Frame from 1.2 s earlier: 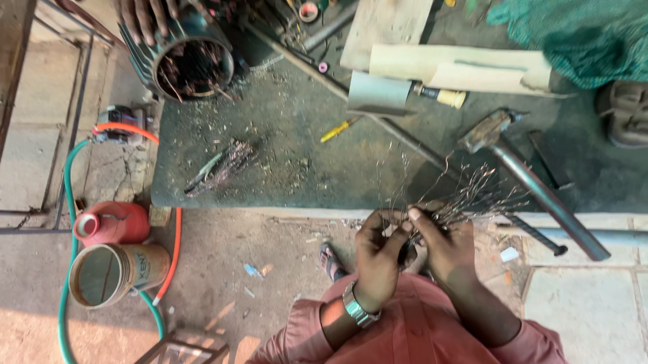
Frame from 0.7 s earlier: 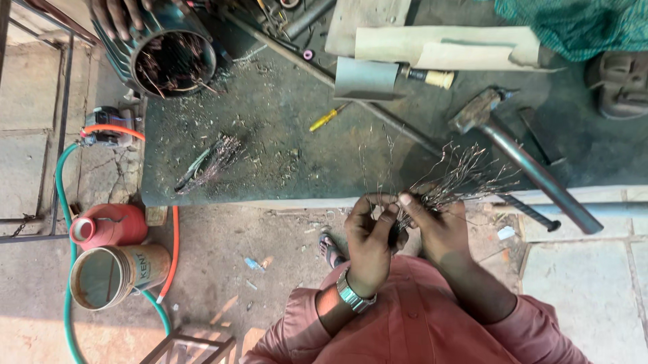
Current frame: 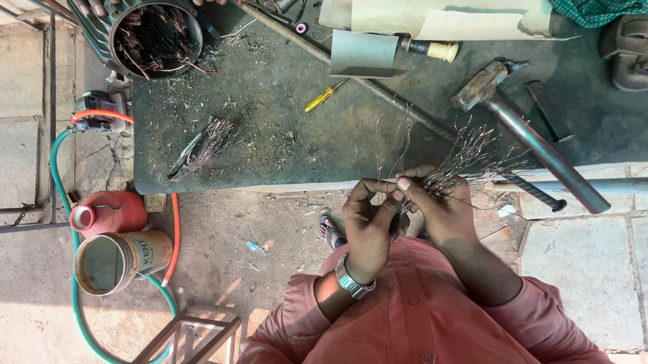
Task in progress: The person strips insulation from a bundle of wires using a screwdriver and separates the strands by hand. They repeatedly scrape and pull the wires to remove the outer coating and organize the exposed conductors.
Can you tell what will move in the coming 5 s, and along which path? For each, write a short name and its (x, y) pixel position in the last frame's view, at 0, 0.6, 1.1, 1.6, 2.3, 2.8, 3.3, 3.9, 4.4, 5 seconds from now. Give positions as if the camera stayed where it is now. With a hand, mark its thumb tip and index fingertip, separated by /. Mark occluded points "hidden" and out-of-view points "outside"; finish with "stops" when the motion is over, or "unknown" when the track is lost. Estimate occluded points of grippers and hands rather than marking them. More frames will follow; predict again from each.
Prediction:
bundle of copper wire strands: (435, 182) (438, 181) (431, 171) (436, 163) (444, 164) (381, 167) (329, 209) (377, 189) (399, 183) (428, 186)
left hand: (398, 193)/(393, 193) (392, 190)/(391, 190) (391, 185)/(386, 182) (380, 175)/(382, 176) (415, 188)/(406, 177) (374, 177)/(372, 184) (323, 195)/(332, 223) (383, 220)/(391, 204) (397, 230)/(393, 197) (399, 228)/(394, 214)
right hand: (404, 185)/(404, 180) (411, 181)/(409, 179) (401, 171)/(397, 166) (401, 163)/(404, 164) (413, 163)/(425, 153) (404, 194)/(407, 165) (380, 205)/(363, 184) (363, 209)/(358, 197) (372, 183)/(366, 190) (420, 169)/(414, 191)

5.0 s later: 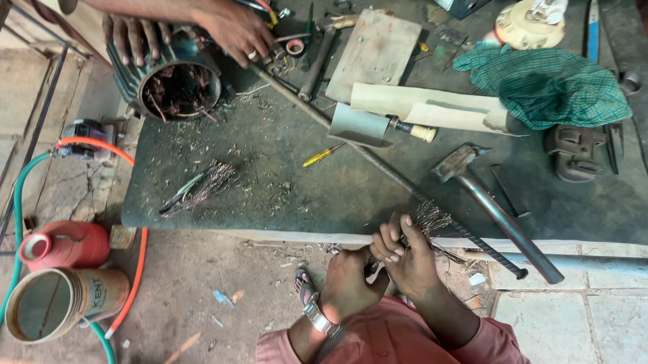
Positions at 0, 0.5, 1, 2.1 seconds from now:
bundle of copper wire strands: (410, 235) (368, 225) (290, 199) (280, 167)
left hand: (383, 273)/(379, 259) (364, 263)/(356, 242) (303, 224)/(291, 211) (299, 231)/(287, 212)
right hand: (405, 218)/(398, 238) (373, 243)/(368, 224) (422, 255)/(414, 248) (474, 243)/(483, 240)

